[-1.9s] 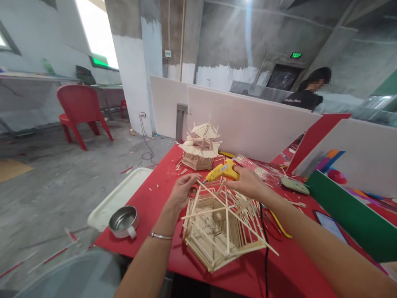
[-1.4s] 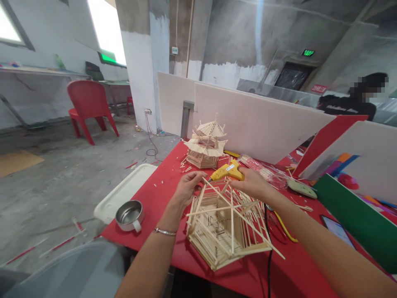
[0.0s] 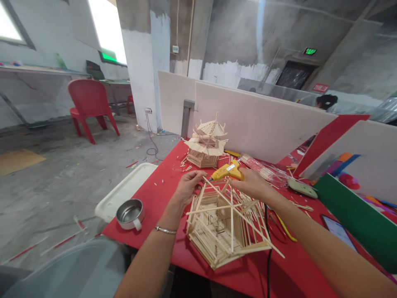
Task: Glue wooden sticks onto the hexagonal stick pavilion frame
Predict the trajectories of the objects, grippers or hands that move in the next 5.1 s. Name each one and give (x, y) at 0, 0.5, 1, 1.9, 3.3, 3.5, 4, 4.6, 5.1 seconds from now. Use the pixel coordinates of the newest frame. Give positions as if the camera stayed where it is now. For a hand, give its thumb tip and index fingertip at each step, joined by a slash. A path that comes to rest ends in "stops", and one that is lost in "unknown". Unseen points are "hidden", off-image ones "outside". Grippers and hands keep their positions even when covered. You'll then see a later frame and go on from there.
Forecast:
yellow hot glue gun: (230, 169) (231, 170) (231, 169) (230, 170) (231, 169) (232, 169) (250, 169) (321, 242) (298, 259)
right hand: (233, 182)/(236, 182) (232, 181)/(235, 182) (232, 181)/(236, 182) (232, 182)/(236, 184) (234, 181)/(237, 183) (234, 180)/(238, 183) (242, 181)/(250, 184) (313, 248)/(315, 262) (299, 268)/(302, 272)

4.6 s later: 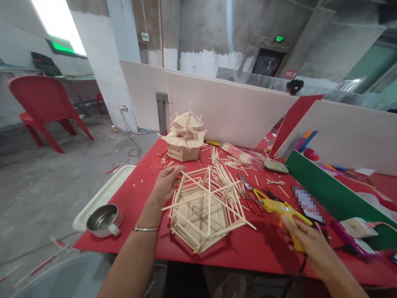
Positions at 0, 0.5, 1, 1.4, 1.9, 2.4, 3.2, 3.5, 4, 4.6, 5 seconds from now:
yellow hot glue gun: (285, 212) (271, 230) stops
left hand: (182, 169)/(183, 169) (182, 168)/(182, 168) (182, 168)/(181, 168) (181, 168)/(181, 168) (182, 168)/(181, 169) (182, 168)/(181, 169) (181, 168)/(181, 169) (181, 168)/(180, 169) (181, 168)/(181, 168) (171, 161)/(180, 167) (170, 159)/(180, 167)
right hand: (280, 218)/(283, 229) (272, 237)/(276, 239) (232, 210)/(227, 207) (219, 196)/(217, 196) (219, 198)/(216, 201) (219, 198)/(215, 196) (205, 184)/(209, 189) (204, 187)/(210, 191) (202, 186)/(211, 191) (297, 191)/(302, 200) (255, 169)/(249, 170)

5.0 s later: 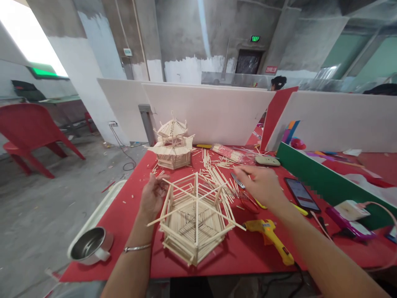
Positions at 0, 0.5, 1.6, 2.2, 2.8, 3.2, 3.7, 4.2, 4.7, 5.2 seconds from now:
left hand: (154, 172)/(167, 178) (159, 175)/(169, 179) (166, 179)/(171, 180) stops
right hand: (239, 169)/(236, 172) (195, 181)/(197, 191) (190, 194)/(197, 197) (188, 193)/(196, 197) stops

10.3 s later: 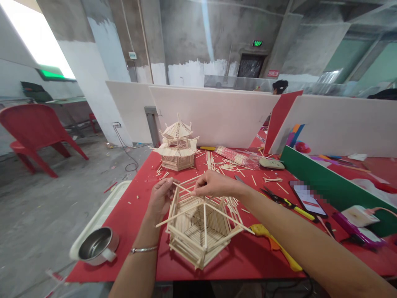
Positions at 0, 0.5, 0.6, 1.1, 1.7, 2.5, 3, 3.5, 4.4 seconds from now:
thin wooden stick: (187, 190) (187, 190) (187, 190) (187, 190) (187, 190) (185, 191) (188, 192) (196, 193) (203, 196)
left hand: (175, 180)/(177, 182) (174, 179)/(177, 182) (174, 179)/(177, 182) (173, 179)/(177, 182) (168, 177)/(177, 180) (169, 178)/(174, 177) (176, 182)/(177, 183) (190, 192)/(194, 197) (198, 196)/(200, 201)
right hand: (195, 195)/(202, 199) (196, 196)/(201, 199) (196, 195)/(202, 199) (196, 195)/(201, 199) (198, 196)/(201, 199) (197, 197)/(201, 200) (196, 197)/(201, 199) (204, 195)/(206, 197) (252, 270)/(244, 270)

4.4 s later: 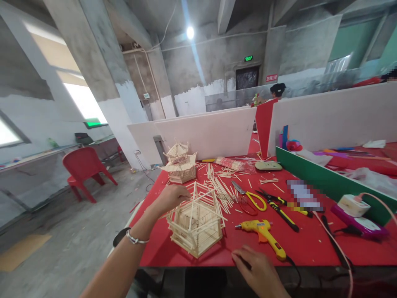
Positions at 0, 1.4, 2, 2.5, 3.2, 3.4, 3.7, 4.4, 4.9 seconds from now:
right hand: (236, 256)/(232, 258) (235, 253)/(232, 255) (213, 234)/(206, 222) stops

